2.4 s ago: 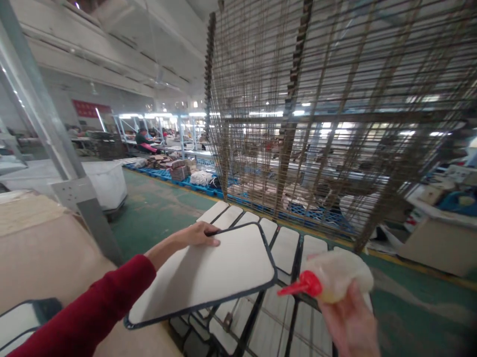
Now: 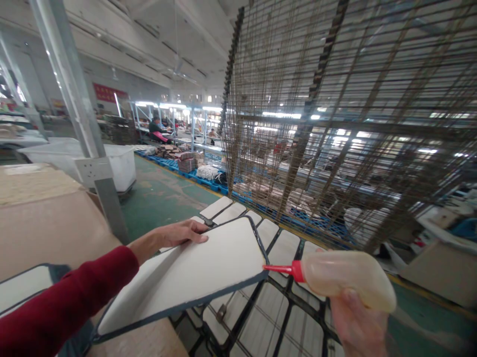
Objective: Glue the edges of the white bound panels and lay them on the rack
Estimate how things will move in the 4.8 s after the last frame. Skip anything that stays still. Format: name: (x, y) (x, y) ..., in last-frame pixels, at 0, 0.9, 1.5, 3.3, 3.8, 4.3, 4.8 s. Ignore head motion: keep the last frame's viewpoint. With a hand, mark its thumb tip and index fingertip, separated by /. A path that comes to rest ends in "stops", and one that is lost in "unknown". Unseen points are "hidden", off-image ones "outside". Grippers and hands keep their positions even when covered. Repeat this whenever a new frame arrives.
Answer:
glue squeeze bottle with red nozzle: (343, 277) (332, 270) (322, 267) hidden hidden (302, 305) (314, 283)
white panel with dark binding: (194, 273) (209, 274) (209, 277) (219, 273) (222, 265) (219, 253) (221, 250)
left hand: (209, 241)/(215, 244) (221, 242)/(224, 244) (222, 240)/(223, 245) (225, 232)/(223, 239) (229, 228)/(221, 234) (221, 220)/(214, 226) (222, 216)/(216, 223)
right hand: (343, 279)/(354, 256) (331, 270)/(344, 263) (317, 267)/(335, 258) unknown

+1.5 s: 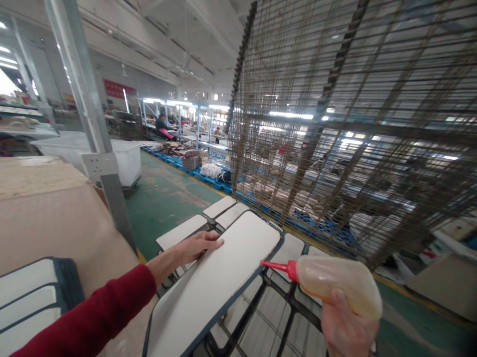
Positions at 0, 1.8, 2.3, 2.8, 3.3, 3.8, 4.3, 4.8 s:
glue squeeze bottle with red nozzle: (335, 282) hidden hidden (313, 322) (328, 300) (311, 309) (334, 293) (316, 262)
white panel with dark binding: (212, 283) (223, 278) (226, 270) (222, 257) (225, 253) (223, 252) (217, 266) (228, 282)
left hand: (227, 245)/(227, 249) (231, 236)/(228, 242) (234, 232)/(226, 237) (226, 223)/(219, 228) (227, 219)/(220, 225) (226, 220)/(219, 224) (226, 223)/(220, 228) (240, 246)/(232, 246)

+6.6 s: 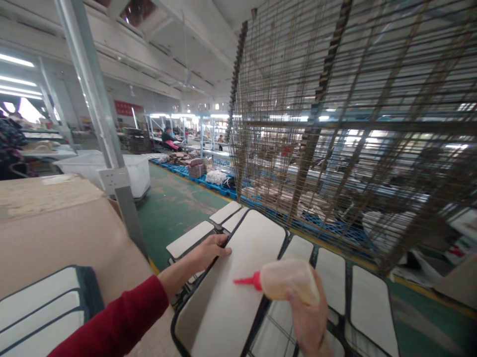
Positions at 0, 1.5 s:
glue squeeze bottle with red nozzle: (287, 281) (410, 284)
left hand: (239, 254)/(244, 246) (224, 256)/(238, 244)
right hand: (290, 278)/(306, 262) (423, 285)/(412, 263)

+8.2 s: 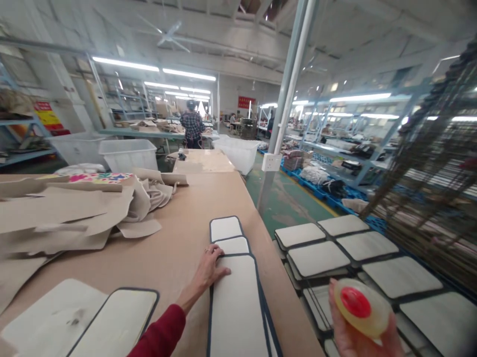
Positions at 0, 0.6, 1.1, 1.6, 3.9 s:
white panel with dark binding: (237, 309) (267, 311) outside outside outside
left hand: (227, 271)/(225, 258) (246, 307)/(241, 296) outside outside outside

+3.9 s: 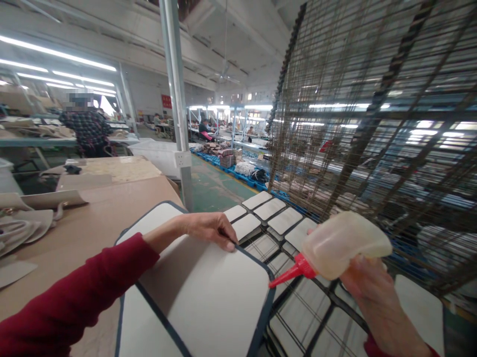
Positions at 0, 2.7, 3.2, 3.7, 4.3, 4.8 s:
glue squeeze bottle with red nozzle: (343, 245) hidden (334, 261) (330, 264) (318, 250) (310, 245)
white panel with dark binding: (201, 288) (191, 275) (184, 275) (187, 280) (201, 285) (202, 284)
left hand: (237, 254)/(235, 258) (216, 232)/(211, 241) (212, 226)/(207, 236) (208, 226)/(204, 236) (212, 231)/(209, 239) (208, 233)/(205, 243)

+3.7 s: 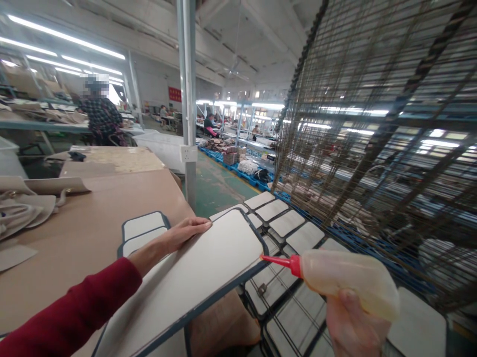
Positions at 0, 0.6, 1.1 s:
glue squeeze bottle with red nozzle: (346, 279) (332, 261) (323, 255)
white panel with dark binding: (190, 281) (204, 287) (205, 286)
right hand: (343, 281)/(357, 269) (329, 262)/(341, 259) (322, 253)/(331, 250)

